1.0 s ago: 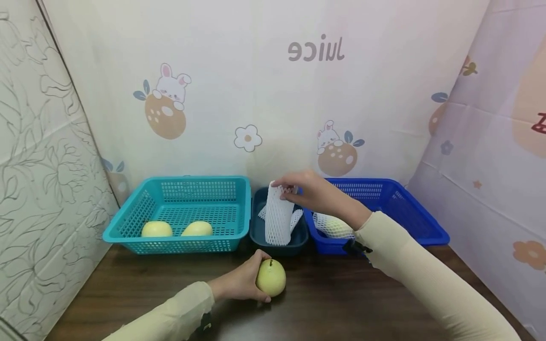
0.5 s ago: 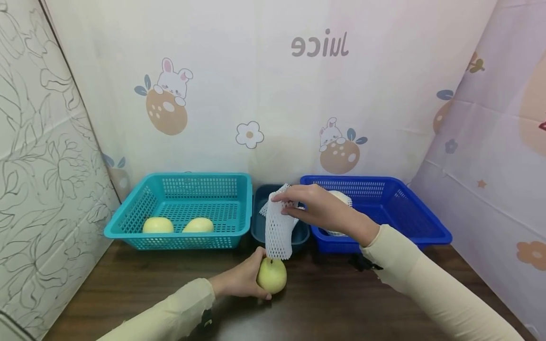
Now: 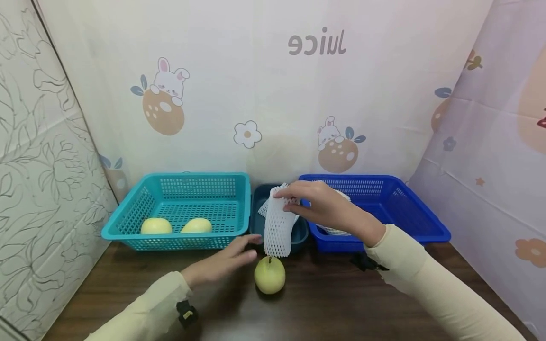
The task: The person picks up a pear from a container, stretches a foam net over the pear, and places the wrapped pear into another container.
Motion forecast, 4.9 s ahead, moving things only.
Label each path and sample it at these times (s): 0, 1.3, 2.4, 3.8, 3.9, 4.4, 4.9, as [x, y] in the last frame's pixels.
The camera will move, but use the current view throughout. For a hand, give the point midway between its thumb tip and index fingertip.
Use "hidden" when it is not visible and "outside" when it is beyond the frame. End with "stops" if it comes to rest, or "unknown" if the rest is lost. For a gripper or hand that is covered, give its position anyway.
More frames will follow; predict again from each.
white foam net: [279, 224] [269, 234] [261, 226] [271, 253] [271, 255] [270, 263] [270, 270]
left hand: [267, 246] [276, 228] [270, 219] [272, 238] [271, 240] [265, 250] [263, 256]
right hand: [289, 207] [281, 231] [286, 229] [287, 239] [288, 242] [288, 254] [289, 262]

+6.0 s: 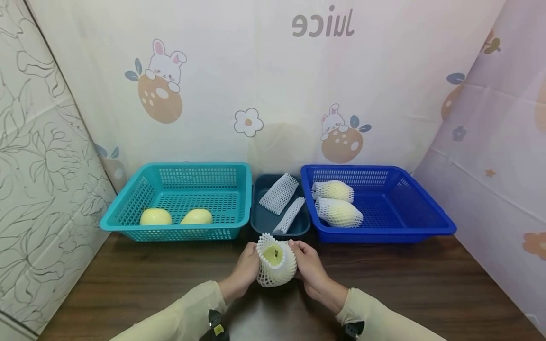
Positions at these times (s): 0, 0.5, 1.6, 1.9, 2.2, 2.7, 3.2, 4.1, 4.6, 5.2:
yellow pear: [278, 264] [275, 263] [278, 242] [273, 242] [269, 243] [274, 245] [276, 243] [336, 174] [364, 161] [369, 175]
white foam net: [276, 262] [274, 259] [277, 239] [272, 238] [268, 239] [273, 241] [276, 240] [333, 171] [360, 159] [366, 174]
left hand: [270, 248] [268, 249] [272, 232] [270, 231] [268, 231] [275, 233] [280, 233] [258, 213] [250, 225] [250, 228]
right hand: [294, 246] [295, 250] [292, 238] [286, 242] [300, 223] [281, 239] [283, 237] [341, 169] [374, 162] [381, 176]

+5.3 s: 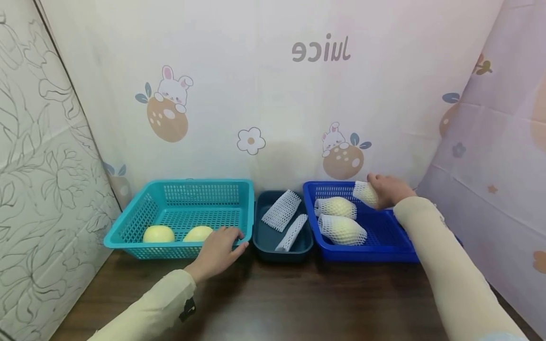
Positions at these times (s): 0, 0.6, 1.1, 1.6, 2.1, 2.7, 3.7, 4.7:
yellow pear: [371, 194] [370, 212] [369, 214] [381, 212] stops
white foam net: [368, 193] [366, 211] [366, 213] [380, 211] stops
left hand: [253, 243] [254, 243] [254, 243] [252, 243] [251, 243] [252, 240] [252, 239] [165, 228]
right hand: [384, 197] [382, 209] [381, 213] [373, 195] [342, 205] [328, 242] stops

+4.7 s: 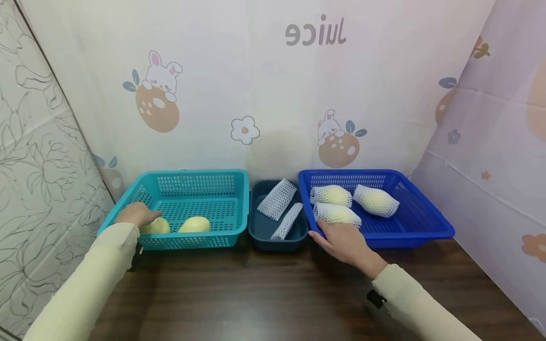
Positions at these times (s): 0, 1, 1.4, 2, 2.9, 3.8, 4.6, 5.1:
yellow pear: [156, 227] [166, 222] [168, 221] [168, 205] [228, 223] [269, 268] [271, 277] [272, 278]
left hand: [160, 221] [169, 220] [171, 219] [176, 200] [240, 216] [281, 264] [283, 275] [283, 277]

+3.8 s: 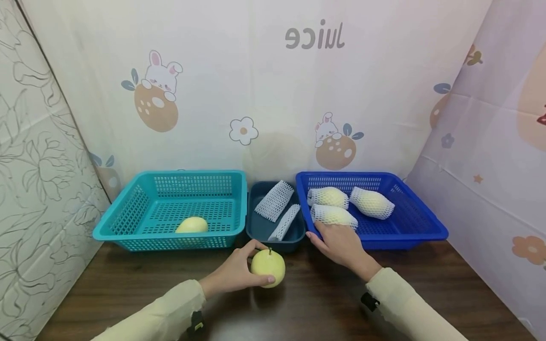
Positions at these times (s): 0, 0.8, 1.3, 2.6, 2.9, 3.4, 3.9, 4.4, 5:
white foam net: [285, 223] [285, 223] [285, 223] [283, 227] [273, 229] [268, 199] [275, 195] [278, 209] [281, 224]
left hand: [279, 265] [281, 276] [281, 277] [280, 277] [280, 277] [280, 277] [281, 276] [281, 276] [278, 264]
right hand: [320, 234] [320, 234] [319, 233] [284, 233] [282, 227] [279, 200] [280, 187] [286, 195] [292, 211]

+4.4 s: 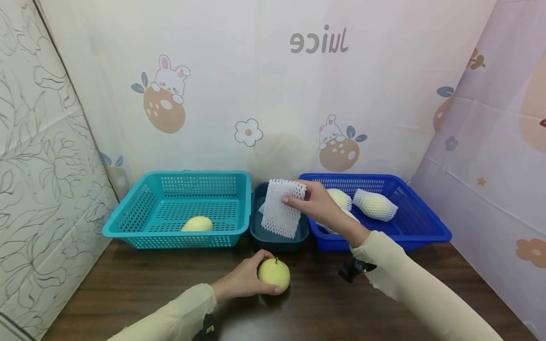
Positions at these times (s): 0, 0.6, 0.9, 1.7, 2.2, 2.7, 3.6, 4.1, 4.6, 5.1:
white foam net: [282, 208] [286, 223] [287, 218] [280, 219] [269, 216] [278, 232] [273, 245] [274, 260] [275, 270] [273, 275]
left hand: [285, 275] [282, 263] [272, 244] [271, 220] [266, 214] [276, 222] [271, 226] [271, 245] [269, 258] [266, 263]
right hand: [290, 195] [296, 211] [297, 204] [291, 209] [296, 209] [281, 226] [286, 233] [288, 251] [292, 263] [293, 269]

